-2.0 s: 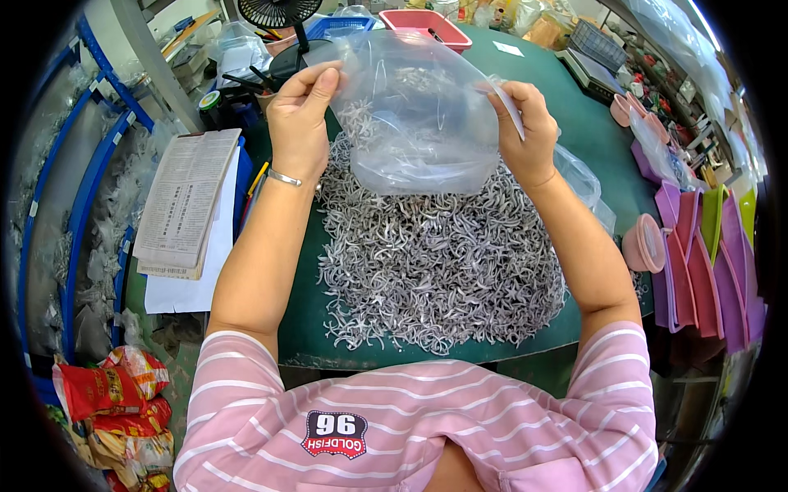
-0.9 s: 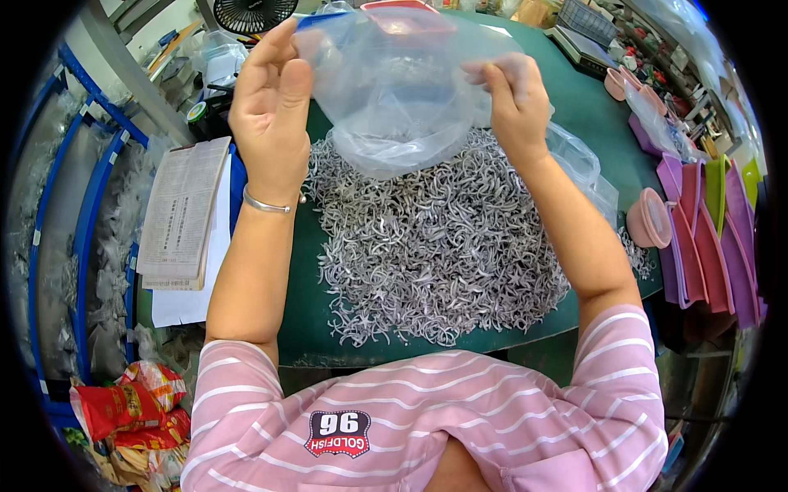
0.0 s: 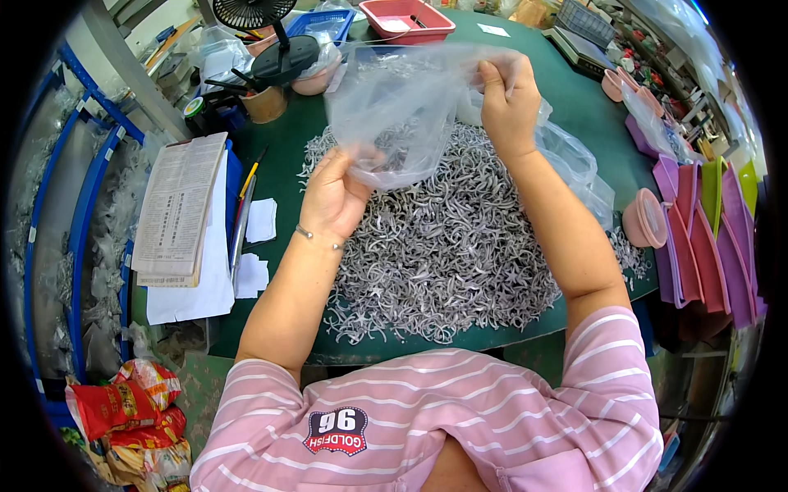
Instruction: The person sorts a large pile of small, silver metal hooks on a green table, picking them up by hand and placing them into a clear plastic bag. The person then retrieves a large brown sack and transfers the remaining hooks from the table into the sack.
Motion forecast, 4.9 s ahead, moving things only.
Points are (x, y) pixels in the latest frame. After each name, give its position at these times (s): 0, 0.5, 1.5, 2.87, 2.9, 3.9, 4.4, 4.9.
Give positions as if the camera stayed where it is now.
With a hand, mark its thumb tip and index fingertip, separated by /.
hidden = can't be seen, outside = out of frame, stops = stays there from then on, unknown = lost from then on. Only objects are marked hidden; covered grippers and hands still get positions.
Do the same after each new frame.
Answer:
clear plastic bag: (396, 113) (383, 124) (488, 35) (542, 84) stops
clear plastic bag: (569, 156) (569, 156) (569, 156) (571, 146) (576, 144) (463, 126) (417, 64) (254, 86)
clear plastic bag: hidden hidden hidden (588, 204) (588, 204) (588, 204) (588, 204) (609, 157)
left hand: (350, 144)/(364, 137) (347, 150)/(339, 155) (324, 165)/(327, 162) unknown
right hand: (480, 65)/(489, 65) (461, 73)/(468, 67) (540, 51)/(541, 54) (563, 146)/(567, 135) (571, 143)/(575, 135) (550, 135)/(544, 121) (584, 238)/(599, 207) (620, 170)/(616, 168)

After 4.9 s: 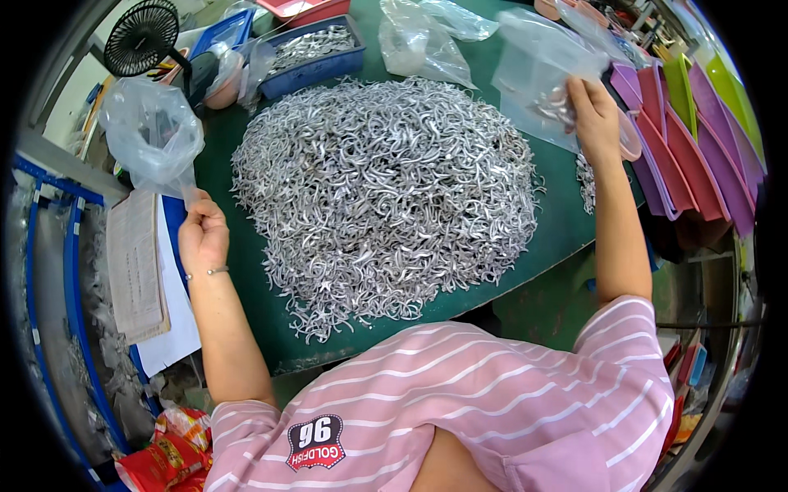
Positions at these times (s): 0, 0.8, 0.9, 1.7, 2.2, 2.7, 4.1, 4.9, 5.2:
clear plastic bag: (151, 129) (198, 270) (196, 265) (294, 190) (266, 232) (509, 69) hidden hidden hidden
clear plastic bag: (548, 71) (410, 114) (412, 113) (304, 82) hidden hidden hidden hidden hidden
left hand: (193, 200)/(190, 189) (245, 235)/(251, 228) (255, 233)/(262, 228) (263, 219)/(264, 210) (263, 191)/(260, 173) (326, 203)/(289, 173) (322, 324)/(307, 336) (251, 389)/(249, 387) (361, 482)/(363, 481)
right hand: (565, 83)/(559, 82) (427, 92)/(441, 91) (424, 73)/(436, 74) (327, 111)/(324, 83) (334, 235)/(295, 204) (514, 66)/(513, 46) (374, 317)/(352, 307) (309, 313)/(289, 312) (261, 322)/(249, 324)

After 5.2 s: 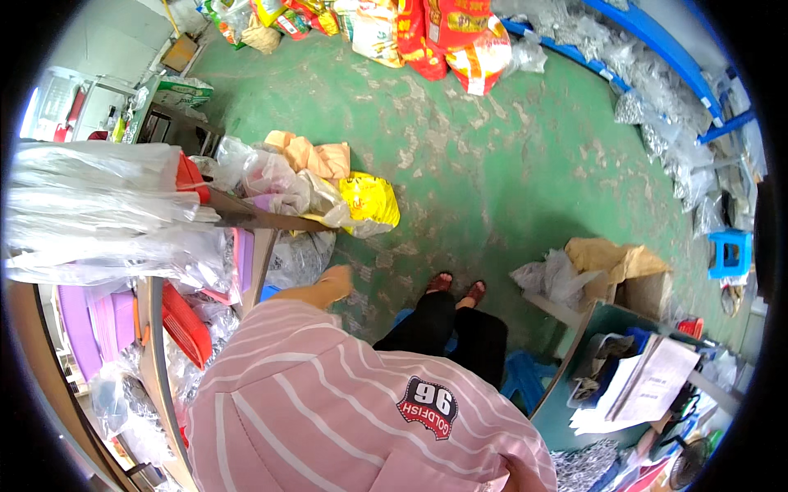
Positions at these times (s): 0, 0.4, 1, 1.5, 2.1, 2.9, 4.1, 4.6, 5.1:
left hand: (351, 284)/(348, 279) (344, 288)/(340, 295) (400, 171)/(398, 174) (525, 149)/(521, 149) (573, 108)/(571, 108) (632, 104)/(631, 105) (704, 258)/(703, 256) (662, 310)/(659, 309) (581, 271)/(581, 271)
right hand: (551, 394)/(558, 380) (600, 347)/(604, 333) (536, 383)/(539, 378) (454, 349)/(446, 350) (486, 267)/(479, 268) (539, 216)/(531, 221) (616, 87)/(612, 87) (611, 62)/(608, 62) outside

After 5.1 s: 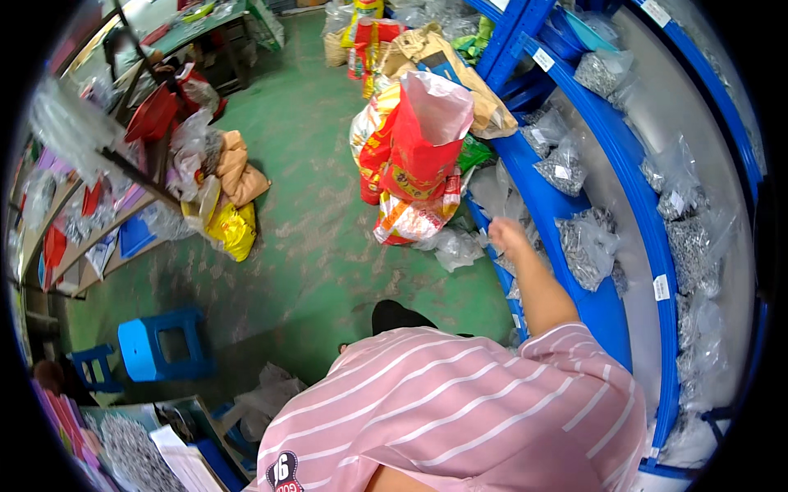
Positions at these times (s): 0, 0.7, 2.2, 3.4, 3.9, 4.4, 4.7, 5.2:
large brown paper sack: (458, 76) (439, 77) (210, 368) (176, 364) (176, 369) (175, 373) (158, 370) (141, 374)
left hand: (262, 401)/(264, 402) (270, 334)/(275, 338) (207, 346)/(215, 351) (200, 353)/(204, 356) (201, 362)/(201, 368) (190, 366)/(199, 365) (164, 374)/(172, 371) (147, 381)/(155, 379)
right hand: (495, 220)/(493, 222) (497, 122)/(491, 131) (218, 328)/(216, 323) (143, 335)/(144, 336) (150, 354)/(150, 356) (146, 378)/(149, 376) (130, 375)/(135, 376) (106, 367)/(109, 369)

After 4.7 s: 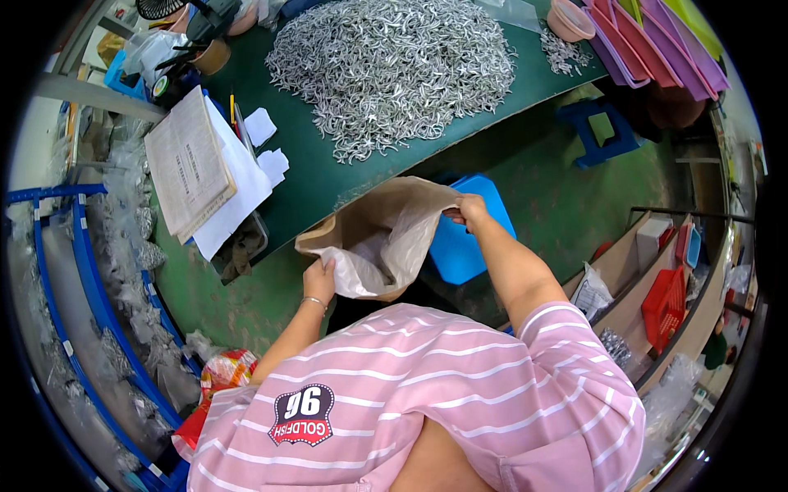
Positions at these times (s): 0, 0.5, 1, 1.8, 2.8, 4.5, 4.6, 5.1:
large brown paper sack: (379, 237) (432, 206) (417, 218) (450, 190) (425, 203) (448, 191) stops
left hand: (334, 259)/(328, 262) (372, 230)/(363, 236) (371, 241)/(366, 241) (370, 195)/(365, 195) (347, 212)/(348, 213) (364, 153)/(328, 124) (366, 151)/(330, 123) (385, 141)/(353, 124)
right hand: (455, 198)/(447, 198) (525, 184)/(523, 179) (468, 168)/(473, 169) (530, 122)/(529, 121) (475, 180)/(474, 182) (488, 78)/(515, 63) (487, 77)/(512, 64) (478, 81)/(497, 70)

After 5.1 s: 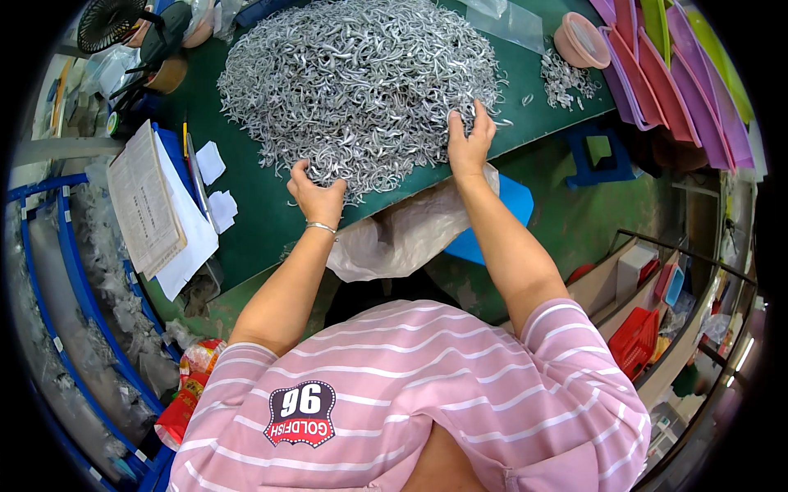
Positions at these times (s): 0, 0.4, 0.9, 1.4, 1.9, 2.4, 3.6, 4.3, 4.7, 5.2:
handful of small silver hooks: hidden hidden hidden hidden hidden hidden hidden (444, 173) (421, 199) hidden
left hand: (337, 182)/(304, 162) (330, 207)/(319, 180) (385, 239)/(376, 212) (407, 268)/(423, 253) (406, 274)/(427, 257) (411, 269)/(429, 257) (403, 271)/(427, 255) (415, 268)/(438, 254) (412, 265)/(436, 248) (417, 263)/(440, 247)
right hand: (450, 114)/(477, 101) (477, 143)/(477, 127) (461, 138)/(445, 122) (517, 117)/(520, 104) (469, 157)/(476, 138) (474, 148)/(484, 131) (511, 117)/(518, 107) (432, 182)/(446, 174) (442, 221)/(434, 212) (428, 161)/(441, 138)

